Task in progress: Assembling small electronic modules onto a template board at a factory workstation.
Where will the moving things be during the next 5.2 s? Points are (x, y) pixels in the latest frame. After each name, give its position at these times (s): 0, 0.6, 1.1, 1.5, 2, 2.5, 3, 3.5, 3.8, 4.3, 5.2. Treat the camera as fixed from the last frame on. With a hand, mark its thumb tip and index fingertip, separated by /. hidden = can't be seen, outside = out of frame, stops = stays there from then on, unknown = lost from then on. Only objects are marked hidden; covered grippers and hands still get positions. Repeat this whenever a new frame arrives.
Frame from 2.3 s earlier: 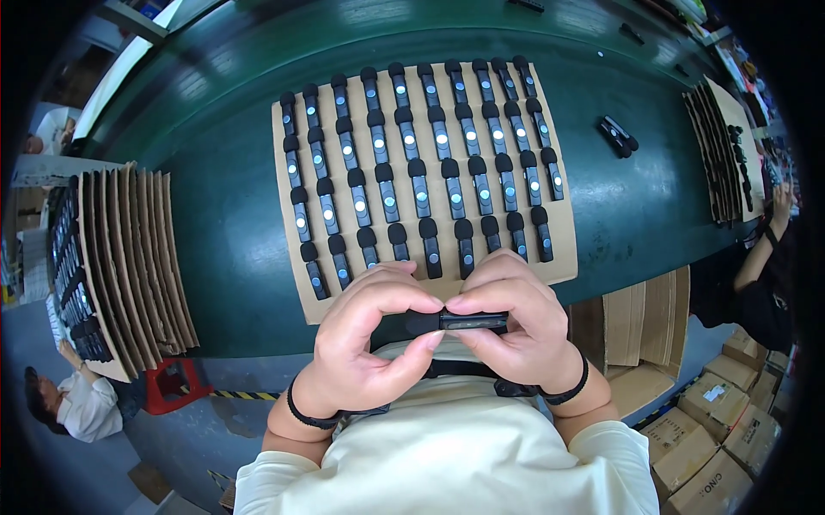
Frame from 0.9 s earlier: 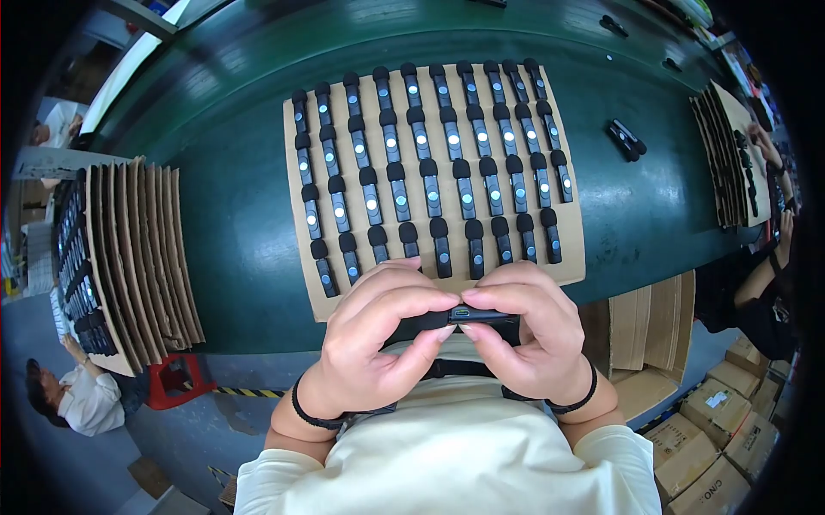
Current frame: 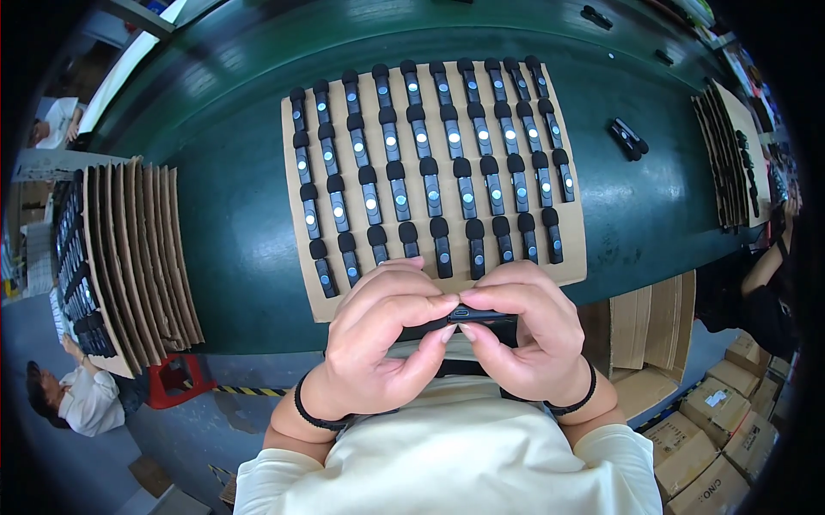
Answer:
black clip-on microphone: (462, 318) (457, 307) (457, 326) (468, 364) (493, 417) (468, 376) (427, 334) hidden hidden hidden (687, 108)
left hand: (443, 325)/(452, 303) (428, 317)/(438, 283) (450, 329)/(449, 303) (452, 370)/(458, 347) (461, 435)/(487, 407) (451, 391)/(447, 365) (401, 351)/(382, 364) (298, 104)/outside (261, 46)/(258, 19) (260, 52)/(253, 43) (305, 20)/(305, 14)
right hand: (467, 323)/(467, 291) (467, 332)/(480, 290) (462, 347)/(482, 313) (472, 380)/(499, 351) (496, 424)/(528, 403) (490, 399)/(508, 356) (505, 362)/(483, 295) unknown

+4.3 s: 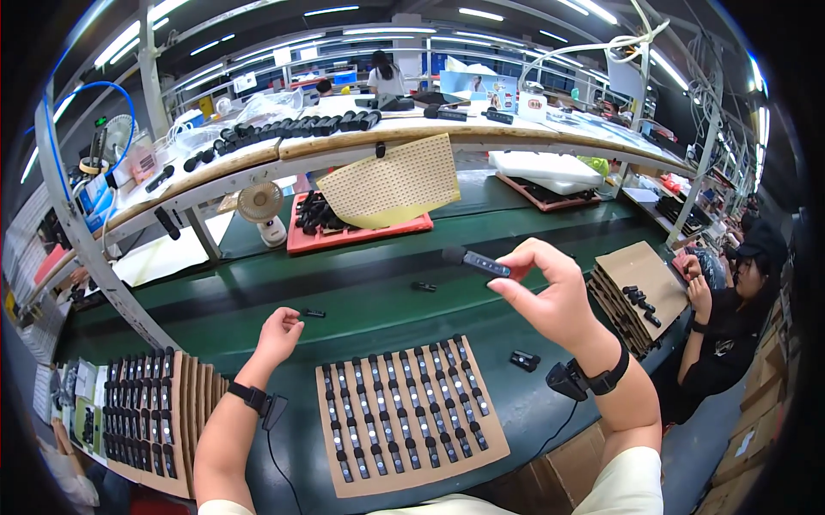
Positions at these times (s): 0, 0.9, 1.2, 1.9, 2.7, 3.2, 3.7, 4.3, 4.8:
black clip-on microphone: (477, 261) (548, 320) (552, 347) (562, 365) (560, 380) (551, 374) (504, 373) (422, 384) (421, 384)
black clip-on microphone: (313, 313) (337, 290) (395, 292) (513, 328) (512, 342) stops
black clip-on microphone: (424, 286) (424, 286) (418, 280) (520, 315) (514, 335) stops
black clip-on microphone: (523, 293) (523, 293) (523, 293) (523, 293) (464, 294) (525, 332) (497, 326) stops
left hand: (301, 325)/(295, 316) (323, 301)/(322, 295) (378, 294)/(380, 288) (496, 339)/(497, 331) (450, 300)/(449, 296) (517, 335)/(517, 322) (486, 378)/(490, 358) (414, 394)/(413, 374) (408, 395)/(405, 379)
right hand: (496, 288)/(505, 270) (563, 333)/(566, 323) (566, 358)/(570, 348) (573, 376)/(577, 365) (571, 391)/(579, 378) (561, 389)/(572, 372) (519, 392)/(529, 375) (446, 394)/(449, 377) (438, 391)/(440, 374)

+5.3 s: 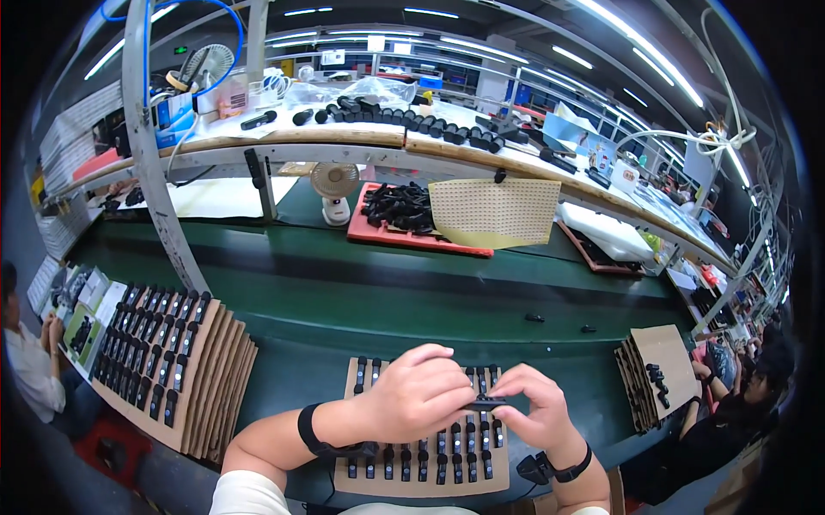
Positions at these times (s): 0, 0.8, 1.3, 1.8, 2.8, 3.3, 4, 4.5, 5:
black clip-on microphone: (480, 404) (427, 274) (426, 252) (427, 257) (409, 383) (411, 412) (413, 413) (410, 415) (414, 409)
left hand: (461, 411)/(469, 393) (419, 260)/(429, 259) (418, 232)/(436, 233) (418, 234)/(440, 236) (402, 373)/(413, 359) (407, 406)/(412, 387) (411, 408)/(412, 401) (407, 410)/(408, 400) (405, 421)/(396, 395)
right hand: (491, 412)/(496, 396) (471, 295)/(474, 281) (451, 238)/(451, 228) (451, 241)/(454, 238) (434, 384)/(437, 379) (423, 413)/(425, 407) (419, 409)/(413, 407) (417, 414)/(405, 411) (427, 423)/(431, 399)

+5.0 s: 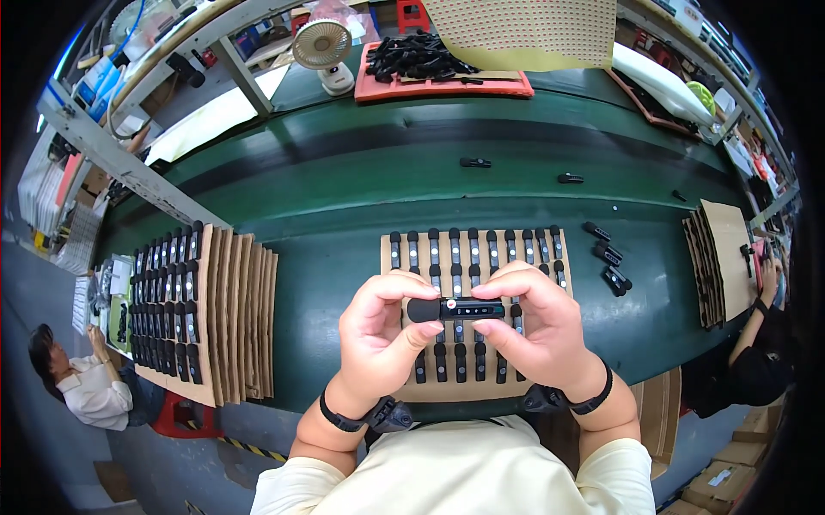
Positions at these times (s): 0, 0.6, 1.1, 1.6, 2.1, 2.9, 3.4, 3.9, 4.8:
black clip-on microphone: (455, 309) (458, 298) (637, 9) outside hidden hidden hidden hidden hidden
black clip-on microphone: (476, 162) (476, 162) (476, 162) (476, 162) (476, 162) (458, 170) (435, 338) (472, 397) (472, 422)
black clip-on microphone: (570, 178) (570, 178) (570, 178) (570, 178) (570, 178) (567, 187) (604, 293) stops
left hand: (443, 329)/(427, 292) (445, 316)/(428, 281) (329, 276)/(329, 266) (325, 252)/(326, 247) (376, 180)/(371, 175) (359, 185)/(357, 176) (408, 353)/(402, 333) (467, 409)/(469, 385) (467, 432)/(471, 417)
right hand: (475, 326)/(477, 293) (484, 315)/(482, 284) (653, 37)/(659, 28) (653, 2)/outside (552, 179)/(548, 164) (561, 201)/(565, 190) (613, 306)/(619, 293) (492, 406)/(493, 382) (478, 438)/(489, 414)

